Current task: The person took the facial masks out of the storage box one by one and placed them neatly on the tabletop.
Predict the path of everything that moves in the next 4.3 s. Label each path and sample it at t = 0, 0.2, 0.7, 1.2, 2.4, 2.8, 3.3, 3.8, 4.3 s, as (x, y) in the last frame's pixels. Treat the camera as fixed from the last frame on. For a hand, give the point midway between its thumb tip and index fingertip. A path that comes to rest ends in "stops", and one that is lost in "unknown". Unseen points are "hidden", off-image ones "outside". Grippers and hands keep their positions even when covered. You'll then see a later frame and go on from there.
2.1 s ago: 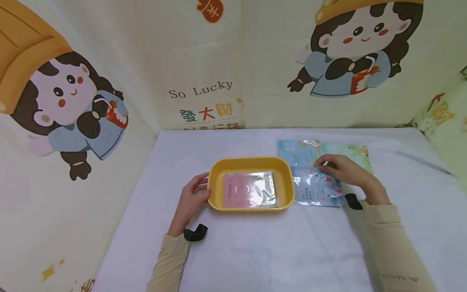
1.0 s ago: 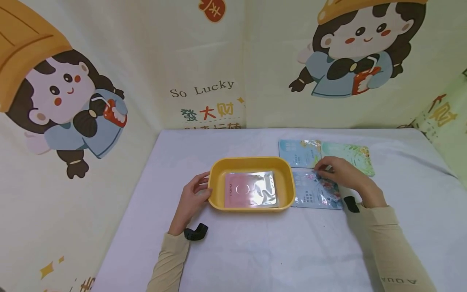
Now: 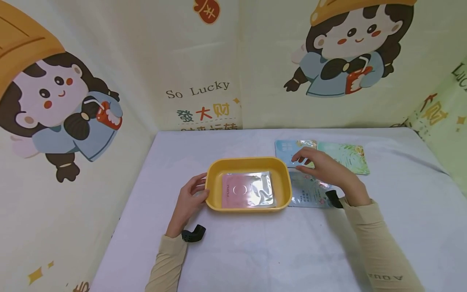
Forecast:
right hand: (296, 167) (291, 168) (277, 171) (264, 177) (252, 189) (254, 190) (254, 191) (254, 186) (254, 181)

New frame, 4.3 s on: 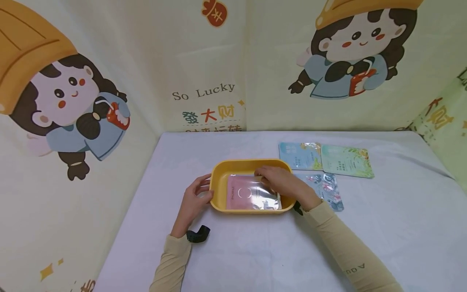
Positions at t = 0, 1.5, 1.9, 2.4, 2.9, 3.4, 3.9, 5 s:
pink and silver facial mask packet: (253, 192) (259, 188) (264, 183) (272, 174) (286, 166) (299, 165) (311, 166) (340, 171)
right hand: (258, 181) (266, 173) (272, 168) (282, 161) (299, 153) (312, 152) (324, 153) (358, 157)

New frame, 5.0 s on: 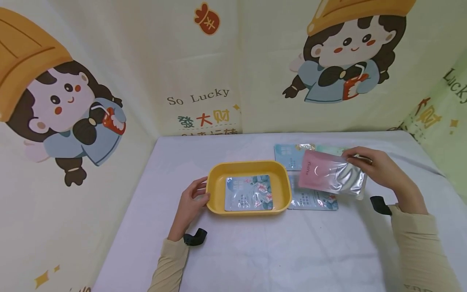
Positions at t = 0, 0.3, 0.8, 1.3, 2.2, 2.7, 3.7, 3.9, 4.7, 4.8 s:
pink and silver facial mask packet: (332, 174) (339, 175) (347, 184) (352, 189) (356, 196) (363, 199) stops
right hand: (350, 161) (357, 162) (361, 170) (364, 174) (367, 183) (369, 180) (343, 177) (331, 178) (301, 178) (298, 178)

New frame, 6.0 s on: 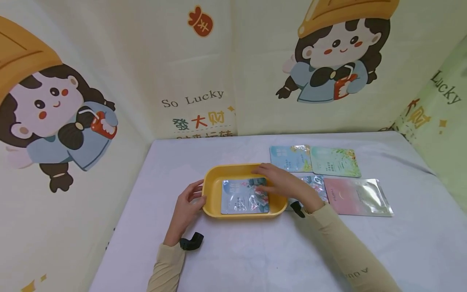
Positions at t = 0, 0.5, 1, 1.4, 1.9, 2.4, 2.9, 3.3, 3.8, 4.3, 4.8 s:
blue floral facial mask packet: (244, 196) (244, 196) (245, 197) (244, 196) (243, 196) (246, 193) (252, 185) (260, 181) (277, 180) (292, 182) (306, 190)
right hand: (254, 183) (247, 187) (247, 192) (249, 187) (249, 183) (253, 178) (260, 171) (271, 166) (289, 164) (308, 167) (321, 174)

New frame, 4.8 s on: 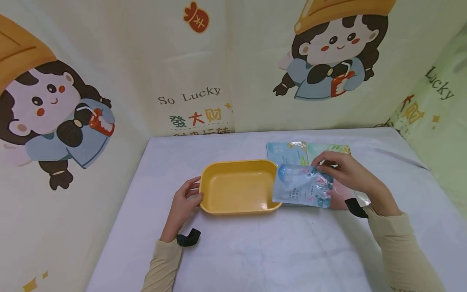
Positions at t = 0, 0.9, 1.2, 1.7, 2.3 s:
blue floral facial mask packet: (303, 186) (310, 203) (309, 209) (309, 222) (310, 225)
right hand: (317, 170) (321, 188) (317, 193) (313, 206) (313, 209)

